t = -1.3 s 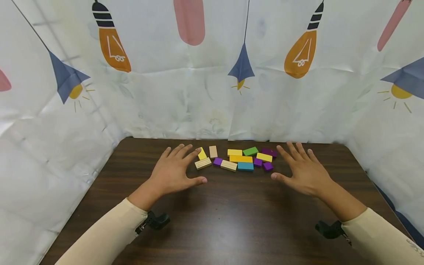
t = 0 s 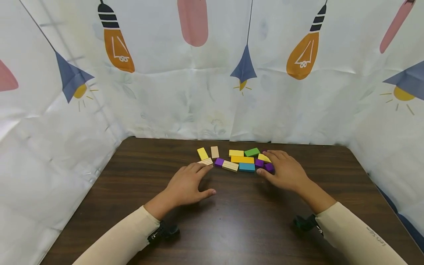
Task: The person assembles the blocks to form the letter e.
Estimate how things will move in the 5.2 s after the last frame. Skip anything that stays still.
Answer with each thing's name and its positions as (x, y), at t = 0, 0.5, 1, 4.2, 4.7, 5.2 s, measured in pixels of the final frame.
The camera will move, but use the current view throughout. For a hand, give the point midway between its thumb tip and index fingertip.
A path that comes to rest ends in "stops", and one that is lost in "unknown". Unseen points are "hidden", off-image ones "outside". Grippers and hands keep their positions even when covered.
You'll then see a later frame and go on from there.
left hand: (204, 180) (206, 185) (208, 188) (209, 189) (210, 187) (212, 187)
right hand: (252, 163) (246, 163) (241, 162) unknown

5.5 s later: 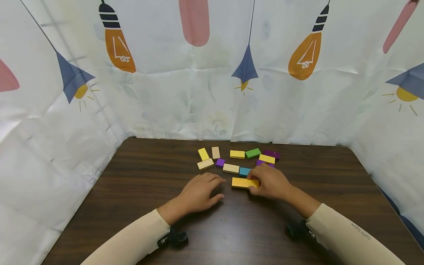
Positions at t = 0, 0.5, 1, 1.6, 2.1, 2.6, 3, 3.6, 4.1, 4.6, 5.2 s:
long orange-yellow block: (245, 183) (245, 190) (244, 194) stops
blue block: (246, 172) (246, 172) (246, 172) (246, 172) (246, 172) (246, 172) (248, 172) (256, 176) (264, 183) (269, 191) (268, 194)
left hand: (215, 190) (218, 194) (222, 196) (226, 196) stops
right hand: (241, 186) (239, 194) (239, 197) (239, 195) (241, 181) (239, 176) (238, 175) (247, 179) (256, 186) (261, 194) (259, 198)

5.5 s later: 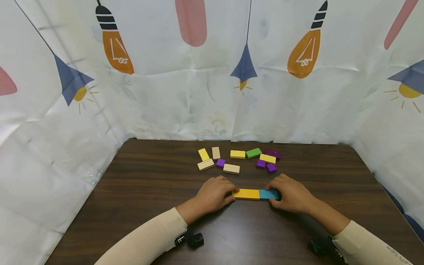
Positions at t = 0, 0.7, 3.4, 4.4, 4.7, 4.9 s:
dark purple rectangular block: (273, 154) (273, 154) (280, 154) (278, 168) (277, 172) (277, 175)
right hand: (259, 198) (258, 192) (274, 157) (272, 172) (272, 176) (271, 179)

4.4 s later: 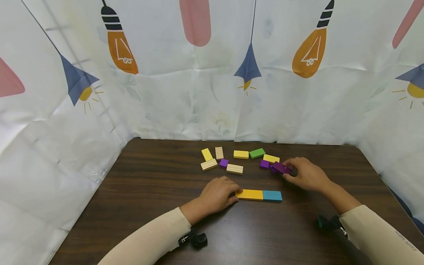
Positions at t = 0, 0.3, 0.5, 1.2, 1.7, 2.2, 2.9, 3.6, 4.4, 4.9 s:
dark purple rectangular block: (282, 169) (281, 173) (281, 176) (278, 180) (276, 182) stops
right hand: (276, 173) (276, 177) (275, 180) (272, 183) (272, 184) (270, 184) (271, 180) (269, 161) (263, 160) (262, 160)

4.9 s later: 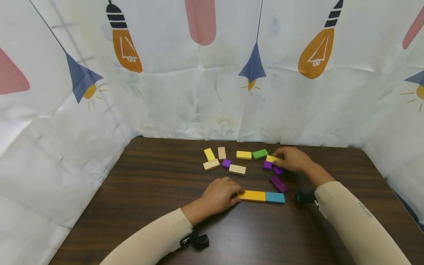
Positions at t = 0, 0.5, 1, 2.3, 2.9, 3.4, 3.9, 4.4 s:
short yellow block: (273, 160) (272, 161) (271, 163) (260, 172) (261, 173) stops

